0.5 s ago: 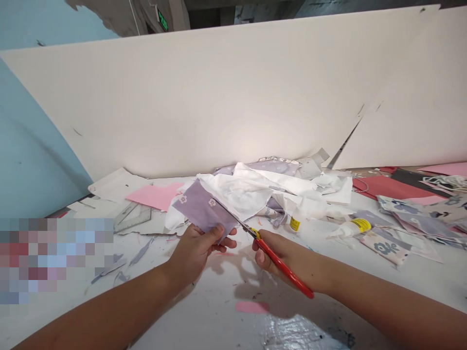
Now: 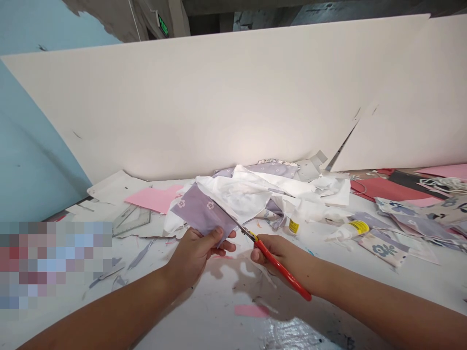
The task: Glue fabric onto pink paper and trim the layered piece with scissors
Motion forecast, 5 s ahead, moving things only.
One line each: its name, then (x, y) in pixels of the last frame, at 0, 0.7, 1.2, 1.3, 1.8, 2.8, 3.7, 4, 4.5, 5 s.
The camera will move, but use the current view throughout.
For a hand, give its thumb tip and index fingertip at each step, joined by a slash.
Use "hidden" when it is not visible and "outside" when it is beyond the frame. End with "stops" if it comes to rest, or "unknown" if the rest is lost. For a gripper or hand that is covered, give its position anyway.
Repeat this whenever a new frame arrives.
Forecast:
purple floral fabric piece backed with pink paper: (204, 213) (204, 213) (208, 217) (208, 217) (208, 217) (212, 221) (217, 227) (217, 227) (220, 232) (220, 231)
left hand: (223, 226)/(230, 232) (218, 221)/(224, 231) (222, 227)/(229, 240) (221, 227)/(228, 239) (221, 225)/(227, 239) (224, 231)/(229, 247) (228, 236)/(234, 253) (228, 234)/(233, 253) (232, 241)/(239, 256) (233, 240)/(239, 259)

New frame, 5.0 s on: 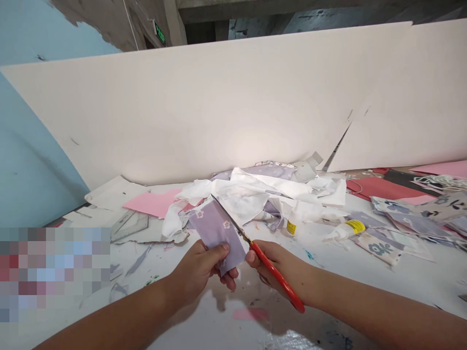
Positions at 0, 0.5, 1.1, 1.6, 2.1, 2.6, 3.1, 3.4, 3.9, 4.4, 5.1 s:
purple floral fabric piece backed with pink paper: (217, 234) (221, 239) (220, 239) (222, 241) (225, 243) (223, 240) (227, 245) (219, 258) (236, 244) stops
scissors with red and yellow handles: (252, 244) (251, 244) (252, 244) (252, 243) (253, 244) (258, 233) (253, 239) (260, 231) (281, 221) (286, 218) (281, 222)
left hand: (230, 243)/(236, 261) (232, 246)/(238, 267) (231, 247)/(238, 267) (236, 251)/(241, 276) (236, 251)/(241, 276) (233, 248)/(237, 264) (226, 236)/(237, 252) (229, 257)/(232, 248) (227, 261)/(234, 235) (229, 249)/(232, 246) (227, 244)/(229, 236)
right hand: (245, 254)/(254, 270) (246, 252)/(249, 274) (244, 254)/(245, 276) (247, 252)/(244, 279) (244, 253)/(250, 276) (251, 234)/(254, 257) (241, 264)/(252, 260) (248, 240)/(249, 255) (254, 239)/(267, 236) (255, 230)/(270, 230) (255, 235)/(266, 233)

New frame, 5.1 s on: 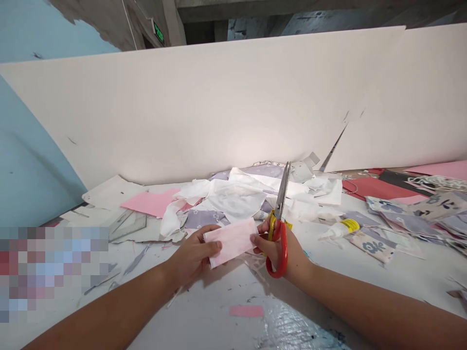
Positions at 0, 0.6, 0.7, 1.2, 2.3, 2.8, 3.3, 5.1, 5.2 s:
purple floral fabric piece backed with pink paper: (231, 241) (231, 244) (231, 244) (214, 221) (208, 205) stops
scissors with red and yellow handles: (277, 221) (278, 220) (276, 220) (270, 219) (259, 226) (257, 226) hidden (255, 229) (255, 229)
left hand: (224, 243)/(226, 235) (226, 244)/(231, 245) (228, 245)/(232, 245) (212, 237)/(215, 227) (209, 215)/(205, 211) (211, 216)/(210, 209) (207, 219)/(210, 218) (204, 222)/(201, 225) (204, 223)/(202, 223)
right hand: (251, 234)/(263, 232) (251, 237)/(261, 234) (250, 237)/(261, 236) (259, 229)/(259, 228) (262, 234)/(249, 235) (260, 237)/(249, 237) unknown

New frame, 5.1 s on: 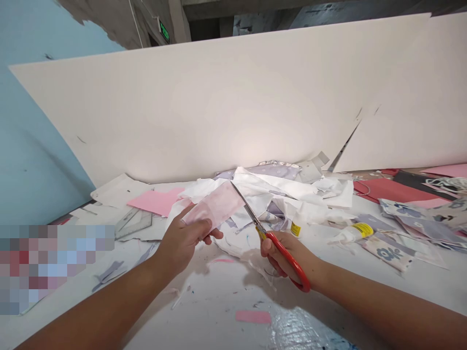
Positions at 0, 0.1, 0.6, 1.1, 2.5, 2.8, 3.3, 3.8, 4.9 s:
purple floral fabric piece backed with pink paper: (215, 208) (215, 208) (221, 215) (221, 215) (235, 282) (232, 272) (228, 253) (215, 232) (207, 226)
scissors with red and yellow handles: (263, 232) (264, 233) (264, 232) (264, 233) (264, 233) (278, 224) (277, 225) (270, 234) (259, 246)
left hand: (210, 223)/(207, 227) (210, 224)/(208, 225) (215, 232)/(210, 237) (215, 233)/(215, 234) (241, 268)/(238, 262) (238, 260)/(233, 255) (230, 244)/(230, 242) (212, 220)/(213, 222) (208, 211)/(206, 214)
right hand: (260, 238)/(267, 256) (261, 239)/(266, 256) (264, 239)/(261, 253) (260, 239)/(269, 256) (253, 262)/(264, 256) (258, 242)/(270, 242) (264, 232)/(267, 245) (269, 245)/(261, 251) (261, 264)/(249, 257)

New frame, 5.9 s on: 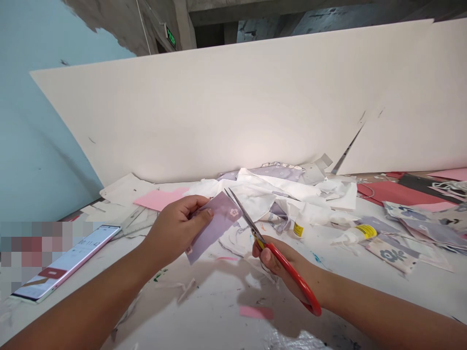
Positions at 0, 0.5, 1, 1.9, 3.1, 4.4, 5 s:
purple floral fabric piece backed with pink paper: (213, 225) (213, 225) (219, 231) (232, 249) (241, 242) (245, 250) (240, 243)
scissors with red and yellow handles: (262, 241) (262, 241) (270, 232) (279, 230) (287, 222) (288, 226) (285, 227)
left hand: (216, 211)/(215, 212) (215, 211)/(213, 212) (221, 218)/(219, 224) (234, 238)/(235, 236) (228, 233)/(229, 239) (231, 236)/(224, 244) (234, 239)/(228, 235)
right hand: (260, 249)/(265, 265) (259, 249)/(272, 266) (259, 243)/(266, 254) (257, 250)/(266, 247) (263, 238)/(271, 235) (265, 235)/(274, 235) (262, 241)/(272, 238)

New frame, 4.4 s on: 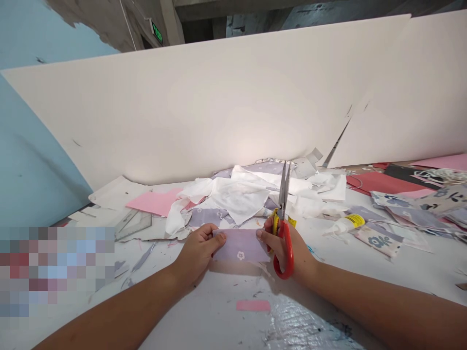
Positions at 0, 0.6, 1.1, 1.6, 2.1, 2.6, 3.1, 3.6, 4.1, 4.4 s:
purple floral fabric piece backed with pink paper: (239, 246) (234, 239) (235, 241) (239, 244) (237, 234) (236, 229) (237, 230) (235, 232) (239, 235) (237, 230)
left hand: (225, 234)/(219, 242) (228, 237)/(223, 233) (219, 245)/(221, 251) (217, 237)/(223, 228) (226, 234)/(223, 237) (226, 231)/(223, 233) (226, 231)/(223, 230) (212, 225)/(215, 225) (208, 229)/(217, 219) (214, 231)/(218, 220)
right hand: (258, 230)/(268, 230) (256, 236)/(265, 232) (263, 217)/(264, 231) (257, 242)/(265, 234) (258, 233)/(267, 232) (259, 225)/(267, 229) (257, 227)/(267, 229) (263, 236)/(266, 230) (259, 245)/(259, 227) (258, 239)/(260, 233)

